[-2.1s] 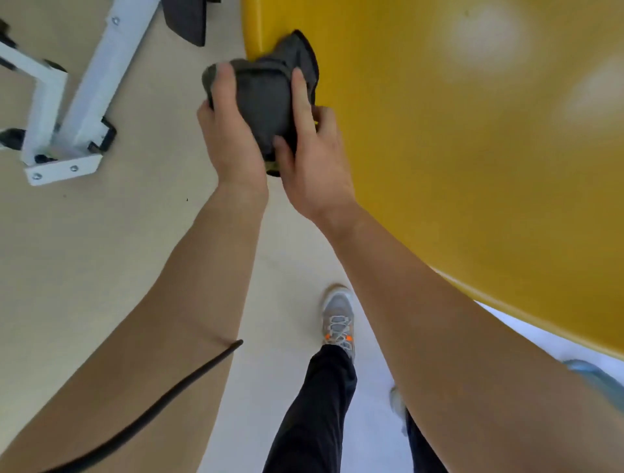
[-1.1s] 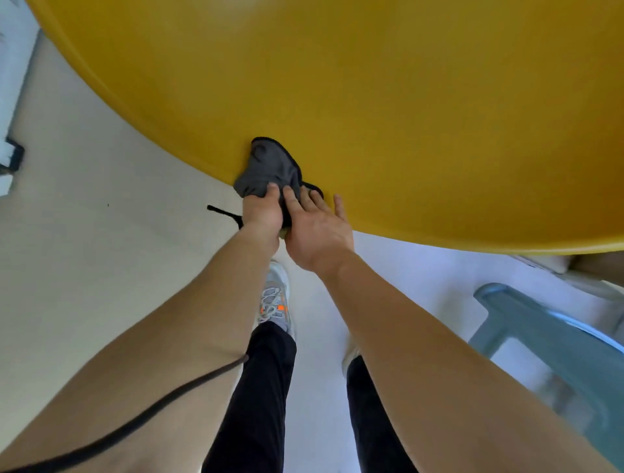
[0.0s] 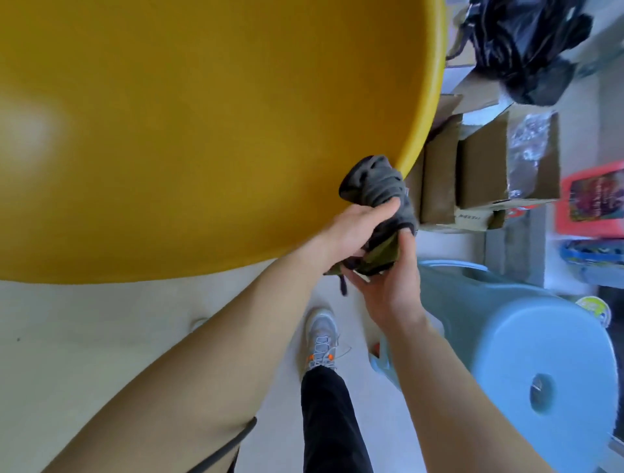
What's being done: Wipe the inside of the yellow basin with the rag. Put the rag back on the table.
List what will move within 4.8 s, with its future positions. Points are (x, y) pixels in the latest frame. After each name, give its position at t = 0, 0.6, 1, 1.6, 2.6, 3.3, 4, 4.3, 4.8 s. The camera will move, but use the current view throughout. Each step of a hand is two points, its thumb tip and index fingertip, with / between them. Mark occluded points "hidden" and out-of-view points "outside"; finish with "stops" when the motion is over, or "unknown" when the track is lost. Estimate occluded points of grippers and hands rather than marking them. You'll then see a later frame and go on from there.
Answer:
green and gray rag: (380, 205) (392, 138) (375, 166) (296, 233) (23, 257) hidden hidden hidden hidden
left hand: (394, 199)/(398, 219) (328, 214)/(332, 189) (277, 224)/(290, 217) (175, 250)/(190, 247) outside unknown
right hand: (392, 230)/(381, 225) (382, 149)/(431, 145) (376, 171)/(408, 174) (278, 247)/(289, 244) (44, 297)/(48, 280) unknown

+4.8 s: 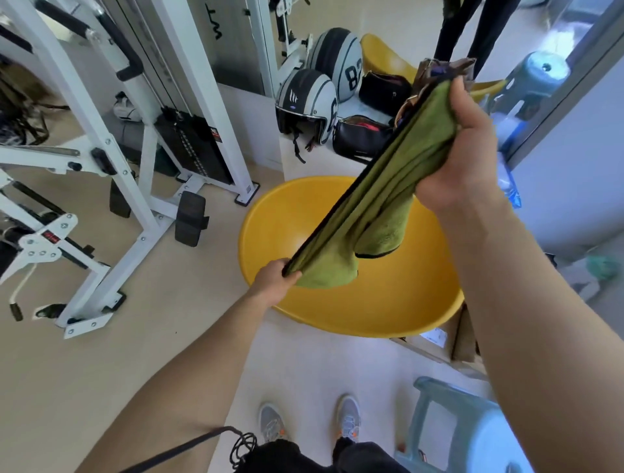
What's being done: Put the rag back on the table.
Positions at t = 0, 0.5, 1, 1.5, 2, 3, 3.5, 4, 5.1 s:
green and gray rag: (378, 195) (312, 317) (318, 300) (176, 386) outside hidden hidden hidden hidden
left hand: (302, 271)/(301, 267) (325, 295)/(322, 289) (270, 295)/(271, 288) (138, 387)/(139, 366) outside unknown
right hand: (441, 87)/(413, 97) (326, 281)/(324, 281) (334, 259)/(346, 259) (148, 354)/(151, 366) outside unknown

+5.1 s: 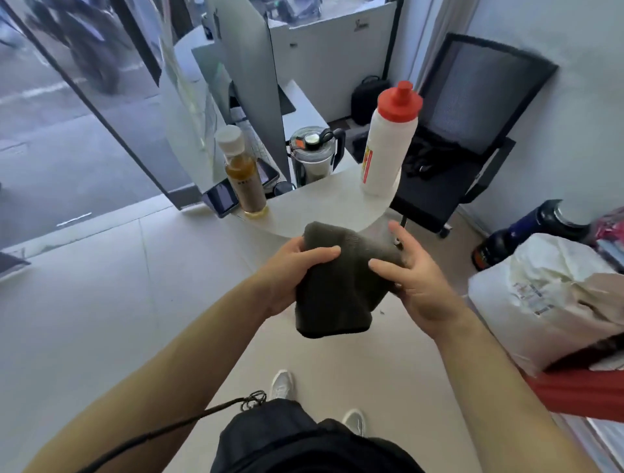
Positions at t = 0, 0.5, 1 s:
green and gray rag: (341, 281) (329, 263) (321, 209)
left hand: (341, 255)/(344, 246) (314, 240)/(310, 229) (315, 208)/(280, 180)
right hand: (371, 263)/(381, 227) (352, 259)/(362, 256) (333, 209)/(348, 176)

